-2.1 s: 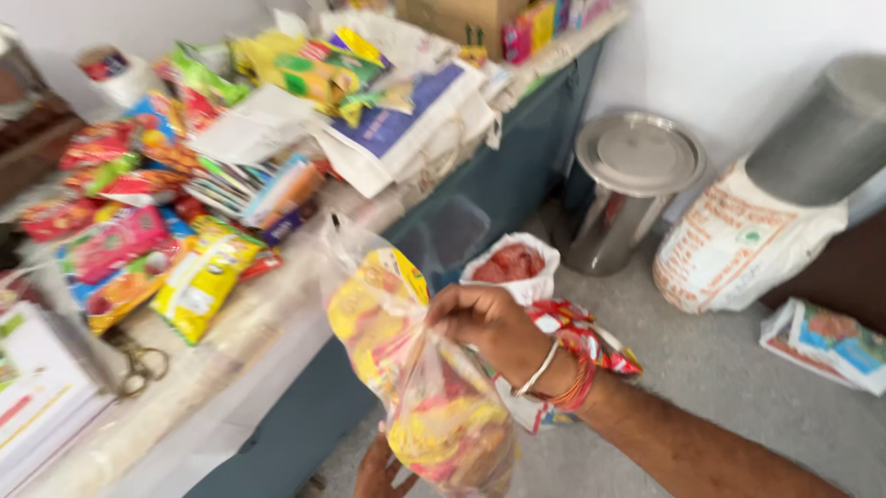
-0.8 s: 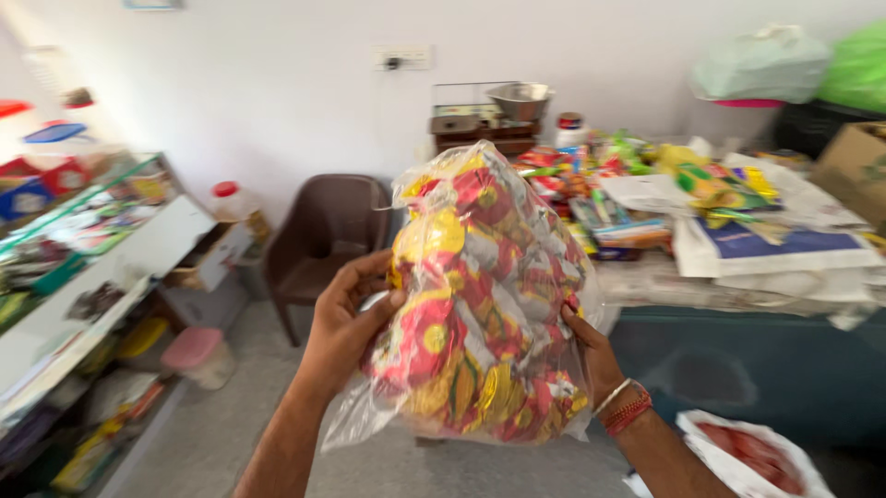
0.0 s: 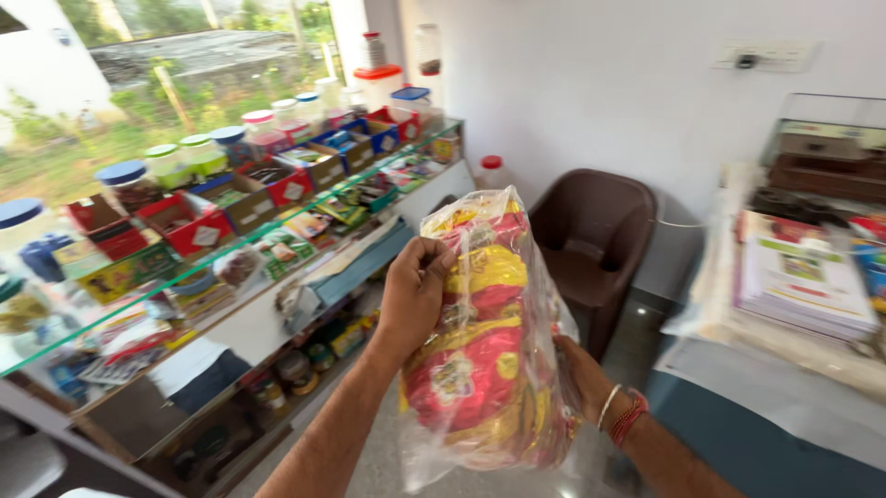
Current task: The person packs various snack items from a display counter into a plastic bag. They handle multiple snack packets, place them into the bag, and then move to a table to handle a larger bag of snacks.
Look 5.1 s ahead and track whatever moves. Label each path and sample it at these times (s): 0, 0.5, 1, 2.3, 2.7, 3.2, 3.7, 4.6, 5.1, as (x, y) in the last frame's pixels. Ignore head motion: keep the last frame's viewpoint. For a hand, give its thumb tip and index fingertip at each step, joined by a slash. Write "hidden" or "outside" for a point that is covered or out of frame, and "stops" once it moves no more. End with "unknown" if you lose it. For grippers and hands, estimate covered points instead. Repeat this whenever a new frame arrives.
clear plastic bag with yellow label: (485, 346) (348, 331) (287, 270) (314, 188) (319, 185) (332, 200) (304, 207) (318, 213) (332, 230)
strip of red and yellow snack packets: (482, 346) (350, 341) (286, 278) (314, 195) (320, 192) (331, 203) (306, 211) (319, 216) (334, 233)
left hand: (450, 257)/(448, 264) (343, 256)/(342, 259) (286, 203)/(283, 200) (303, 151)/(299, 152) (305, 156)/(300, 158) (323, 165)/(322, 163) (321, 161)/(320, 160) (304, 157)/(306, 159) (323, 205)/(322, 209)
right hand: (554, 339)/(529, 345) (354, 251)/(347, 230) (310, 212)/(324, 210) (328, 160)/(334, 158) (328, 157)/(337, 158) (329, 153)/(342, 159) (328, 168)/(339, 177) (339, 137)/(343, 152) (352, 163)/(360, 180)

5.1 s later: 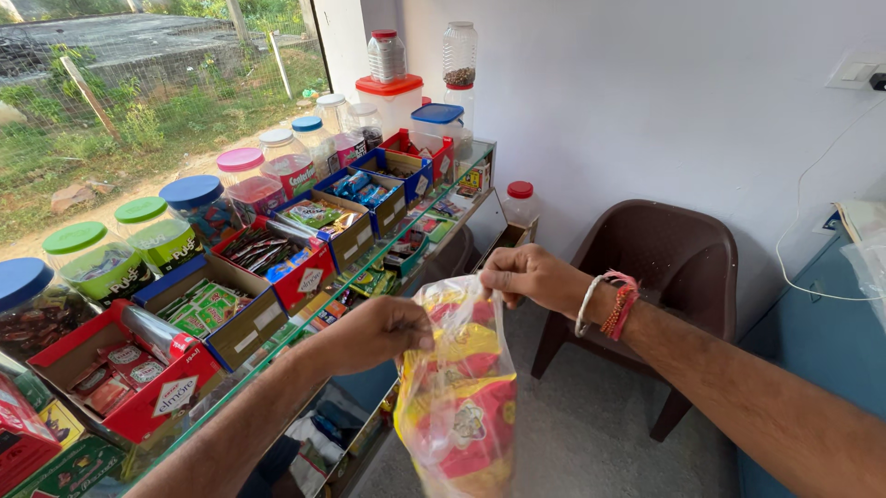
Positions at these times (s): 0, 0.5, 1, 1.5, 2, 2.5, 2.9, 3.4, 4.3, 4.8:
clear plastic bag with yellow label: (457, 394) (418, 403) (427, 388) (438, 377) (427, 386) (427, 405) (449, 399) (433, 433) (476, 407) (454, 463)
strip of red and yellow snack packets: (461, 401) (420, 402) (430, 395) (443, 384) (426, 396) (436, 413) (451, 410) (458, 440) (488, 384) (491, 454)
left hand: (432, 345)/(424, 346) (419, 305)/(408, 301) (386, 304)/(377, 300) (347, 290)/(348, 295) (361, 301)/(372, 269) (379, 294)/(385, 285) (392, 303)/(397, 286) (427, 329)/(431, 314) (417, 378)/(419, 374) (438, 380)/(440, 378)
right hand: (481, 276)/(486, 297) (431, 312)/(434, 315) (459, 293)/(470, 298) (503, 263)/(505, 275) (514, 354)/(520, 345) (444, 336)/(438, 305) (449, 321)/(490, 269) (432, 343)/(433, 349) (450, 310)/(455, 310) (446, 369)/(462, 378)

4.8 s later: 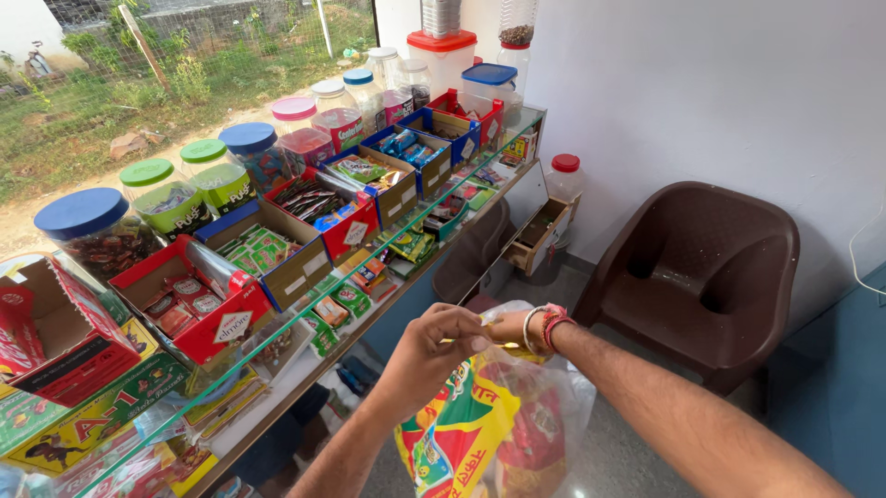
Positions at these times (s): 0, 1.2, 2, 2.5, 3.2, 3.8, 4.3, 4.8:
clear plastic bag with yellow label: (491, 422) (472, 371) (503, 401) (474, 426) (596, 440) stops
strip of red and yellow snack packets: (515, 422) (494, 269) (520, 294) (518, 298) (531, 325) (566, 311) (579, 297) (603, 221)
left hand: (481, 343)/(483, 340) (441, 331)/(435, 327) (445, 397)/(443, 395) (454, 382)/(454, 381) (518, 294)/(509, 281) (570, 210)/(571, 204) (644, 172)/(649, 165) outside
right hand: (477, 337)/(492, 347) (503, 161)/(496, 154) (535, 175)/(530, 171) (555, 175)/(550, 170) (609, 217)/(605, 223) (624, 295)/(611, 298) (605, 300)/(600, 289) (637, 242)/(579, 240)

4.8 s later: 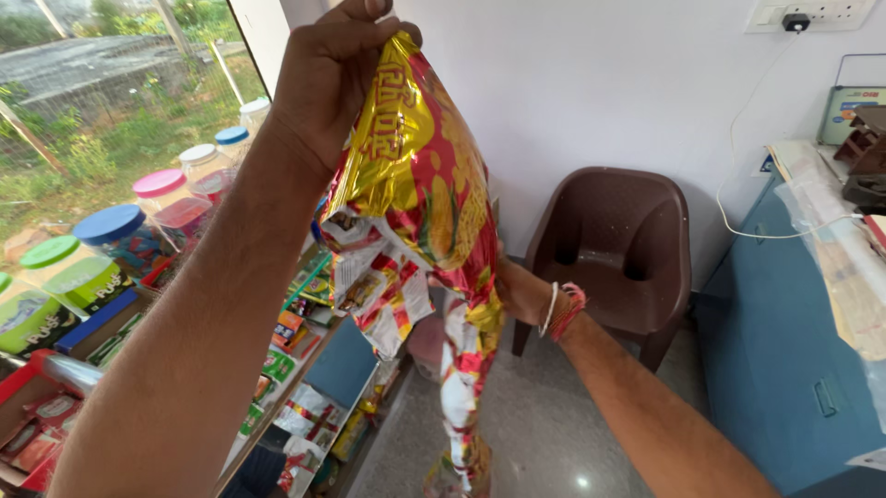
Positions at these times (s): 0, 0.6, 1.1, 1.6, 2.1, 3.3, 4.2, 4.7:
strip of red and yellow snack packets: (436, 242) (396, 234) (378, 234) (387, 231) (376, 226) (344, 224) (379, 326) (394, 331)
left hand: (389, 22)/(380, 10) outside outside outside (255, 6)/(251, 1) outside (408, 267)/(409, 254) (424, 284)/(405, 284)
right hand: (492, 248)/(447, 256) (463, 245)/(421, 286) (420, 284)/(414, 289) (431, 300)/(417, 294) (473, 258)/(439, 253) (460, 281)/(436, 288) (396, 268)/(398, 281) (423, 278)/(430, 289)

